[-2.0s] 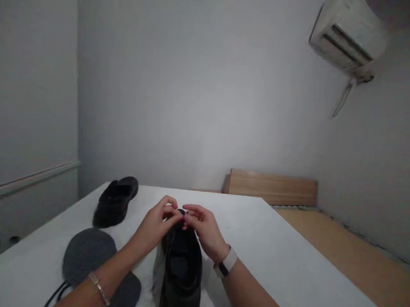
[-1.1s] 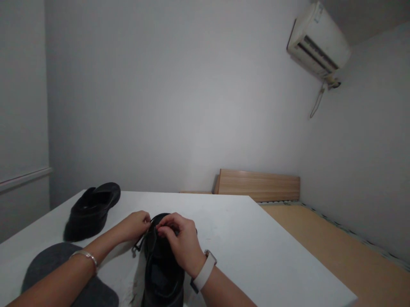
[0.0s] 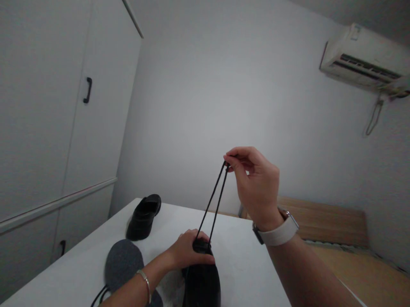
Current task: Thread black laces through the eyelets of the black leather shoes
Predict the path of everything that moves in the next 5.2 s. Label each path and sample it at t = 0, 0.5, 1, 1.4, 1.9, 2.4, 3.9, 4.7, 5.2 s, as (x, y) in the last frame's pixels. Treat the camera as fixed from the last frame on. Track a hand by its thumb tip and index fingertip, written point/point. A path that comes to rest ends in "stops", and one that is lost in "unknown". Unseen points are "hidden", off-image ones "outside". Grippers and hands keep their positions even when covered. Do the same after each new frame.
black leather shoe: (202, 277) (202, 273) (200, 263) stops
black shoelace: (216, 202) (216, 196) (214, 213) (204, 232) (212, 241) (202, 244) (206, 245) (208, 234) (206, 218)
left hand: (213, 264)/(209, 244) (215, 265)/(209, 239) (231, 176)/(229, 184) (175, 163)/(176, 163) (151, 197)/(146, 202) (186, 246)/(188, 250) (189, 251)/(195, 254) (198, 172)/(199, 175) (218, 180)/(218, 186)
right hand: (229, 157)/(227, 158) (235, 153)/(232, 152) (226, 161)/(224, 160) (270, 179)/(271, 179) (259, 220)/(259, 218) (215, 247)/(213, 253) (216, 260)/(204, 256) (235, 178)/(234, 179) (216, 183)/(213, 184)

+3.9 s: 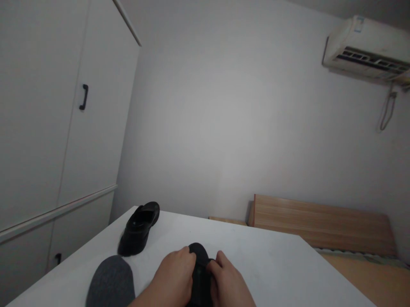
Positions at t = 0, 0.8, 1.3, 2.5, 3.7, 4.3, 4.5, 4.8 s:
black leather shoe: (201, 280) (197, 284) (197, 284) (197, 284) (197, 284) (196, 278) (193, 277) (191, 272)
black shoelace: (206, 262) (203, 256) (200, 235) (201, 258) (198, 268) (201, 257) (203, 253) (206, 243)
left hand: (185, 271)/(193, 274) (191, 177)/(193, 180) (214, 186)/(214, 193) (179, 256)/(185, 258) (191, 285)/(196, 266) (184, 269)/(192, 275) (190, 250)/(195, 259) (205, 213)/(205, 220)
right hand: (218, 281)/(204, 276) (234, 183)/(233, 184) (211, 190)/(208, 190) (220, 255)/(216, 252) (213, 278)/(206, 264) (215, 270)/(200, 270) (209, 252)/(198, 256) (214, 208)/(214, 214)

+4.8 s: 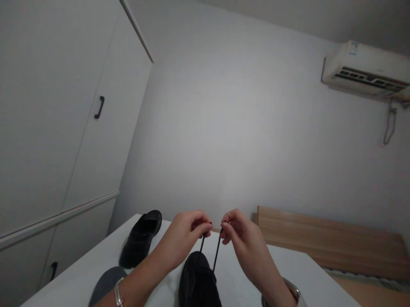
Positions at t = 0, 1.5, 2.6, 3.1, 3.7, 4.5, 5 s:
black leather shoe: (199, 285) (199, 285) (199, 285) (203, 292) (199, 293) outside outside
black shoelace: (215, 256) (204, 273) (202, 277) (203, 275) (201, 273) (203, 276) (203, 287)
left hand: (213, 224)/(213, 232) (174, 229)/(172, 232) (188, 282)/(192, 289) (188, 299)/(204, 293) (180, 290)/(194, 292) (189, 256)/(190, 264) (206, 287)/(210, 291)
right hand: (222, 220)/(222, 226) (246, 240)/(246, 250) (217, 288)/(210, 292) (218, 298)/(202, 296) (211, 291)/(202, 293) (219, 273)/(212, 282) (207, 280)/(203, 286)

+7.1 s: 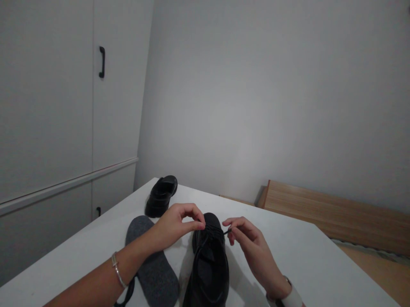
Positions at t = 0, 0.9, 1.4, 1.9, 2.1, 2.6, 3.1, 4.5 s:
black shoelace: (212, 232) (218, 229) (217, 232) (219, 238) stops
left hand: (205, 226)/(204, 227) (216, 235)/(214, 236) (213, 233)/(209, 236) (218, 240)/(219, 238) (223, 246)/(222, 245) (216, 234)/(216, 236) (212, 243)/(215, 242) (209, 239)/(207, 239)
right hand: (232, 227)/(229, 231) (228, 228)/(225, 232) (227, 230)/(228, 239) (224, 238)/(219, 241) (223, 237)/(218, 240) (224, 239)/(222, 244) (223, 236)/(218, 238) (226, 236)/(223, 242)

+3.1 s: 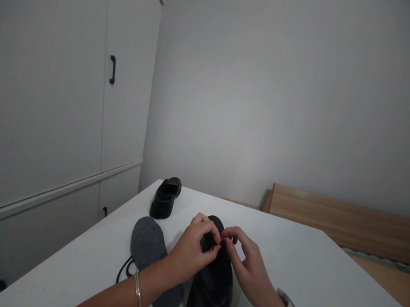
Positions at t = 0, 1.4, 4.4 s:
gray insole: (151, 252) (151, 252) (138, 263)
black shoelace: (222, 241) (220, 242) (280, 237)
left hand: (215, 247)/(219, 245) (212, 242)/(210, 242) (187, 198)/(186, 206)
right hand: (227, 239)/(222, 241) (230, 240)/(227, 246) (153, 296)/(152, 263)

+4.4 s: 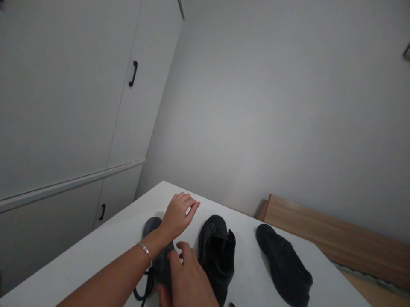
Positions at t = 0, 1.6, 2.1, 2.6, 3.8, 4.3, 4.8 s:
black leather shoe: (217, 256) (215, 262) (216, 263) (213, 266) (216, 263) stops
gray insole: (162, 258) (261, 263) (221, 245) hidden hidden hidden hidden
left hand: (200, 202)/(197, 210) (209, 247)/(224, 226) (207, 250)/(224, 221) (206, 250)/(224, 222) (207, 249)/(223, 223) (208, 239)/(220, 225) (182, 232)/(181, 229)
right hand: (169, 291)/(166, 261) (276, 280)/(269, 294) (234, 241)/(234, 250) (214, 236)/(213, 233) unknown

